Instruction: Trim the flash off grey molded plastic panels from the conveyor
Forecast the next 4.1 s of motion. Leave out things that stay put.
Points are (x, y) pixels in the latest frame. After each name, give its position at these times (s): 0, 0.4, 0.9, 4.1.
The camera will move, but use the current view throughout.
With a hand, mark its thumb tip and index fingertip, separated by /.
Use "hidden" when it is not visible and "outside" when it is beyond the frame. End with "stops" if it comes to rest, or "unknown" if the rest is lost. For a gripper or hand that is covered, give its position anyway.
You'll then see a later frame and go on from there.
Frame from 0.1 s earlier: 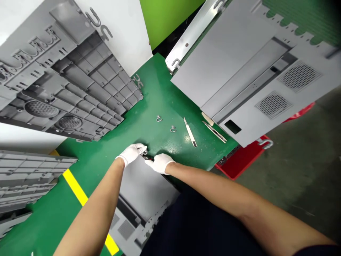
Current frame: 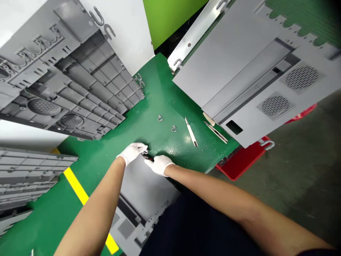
grey molded plastic panel: (140, 206) (139, 205) (139, 206) outside
red and black side cutters: (150, 158) (149, 156) (148, 157) (168, 176)
white-handled trimming knife: (191, 133) (191, 133) (191, 133) (159, 174)
left hand: (149, 147)/(147, 152) (148, 146)/(146, 150) (147, 146)/(145, 150) outside
right hand: (145, 160)/(155, 164) (144, 160)/(155, 163) (143, 159)/(154, 164) (147, 201)/(152, 201)

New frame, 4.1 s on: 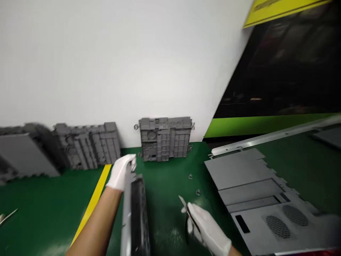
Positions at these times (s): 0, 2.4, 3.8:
grey molded plastic panel: (134, 217) (135, 246) (127, 240)
white-handled trimming knife: (188, 210) (173, 235) (149, 172)
left hand: (137, 155)/(134, 166) (138, 157)/(136, 166) (131, 158)/(131, 171)
right hand: (189, 207)/(185, 217) (153, 245)/outside (132, 177)/(150, 178)

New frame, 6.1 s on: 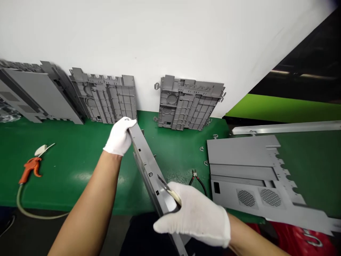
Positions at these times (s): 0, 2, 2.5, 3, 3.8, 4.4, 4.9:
grey molded plastic panel: (152, 185) (133, 210) (135, 210) (129, 202) (130, 200) stops
white-handled trimming knife: (172, 192) hidden hidden (120, 153) (112, 136) (112, 138) (115, 140)
left hand: (137, 122)/(129, 126) (109, 133)/(102, 138) (108, 133)/(102, 137) (101, 126)/(102, 135) (99, 124)/(103, 136) (100, 124)/(104, 136) (102, 122)/(104, 135)

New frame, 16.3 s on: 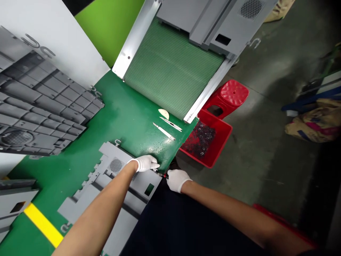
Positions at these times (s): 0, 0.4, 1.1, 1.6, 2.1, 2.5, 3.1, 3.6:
grey molded plastic panel: (113, 199) (112, 201) (111, 203) (109, 202) (112, 194) (122, 185) (118, 198) (115, 201)
red and black side cutters: (164, 175) (164, 174) (163, 175) (162, 173) (169, 170) (171, 168) (135, 155) (128, 154)
left hand: (161, 167)/(155, 170) (162, 167)/(154, 169) (160, 166)/(153, 169) (158, 168)/(155, 169) (172, 155)/(169, 155) (126, 130)/(121, 131) (127, 142)/(124, 148) (125, 143)/(124, 148)
right hand: (167, 180)/(170, 178) (167, 178)/(170, 177) (167, 177)/(169, 176) (167, 178)/(168, 176) (170, 175)/(172, 175) (172, 173)/(174, 174) (130, 158)/(141, 162) (122, 159)/(134, 161)

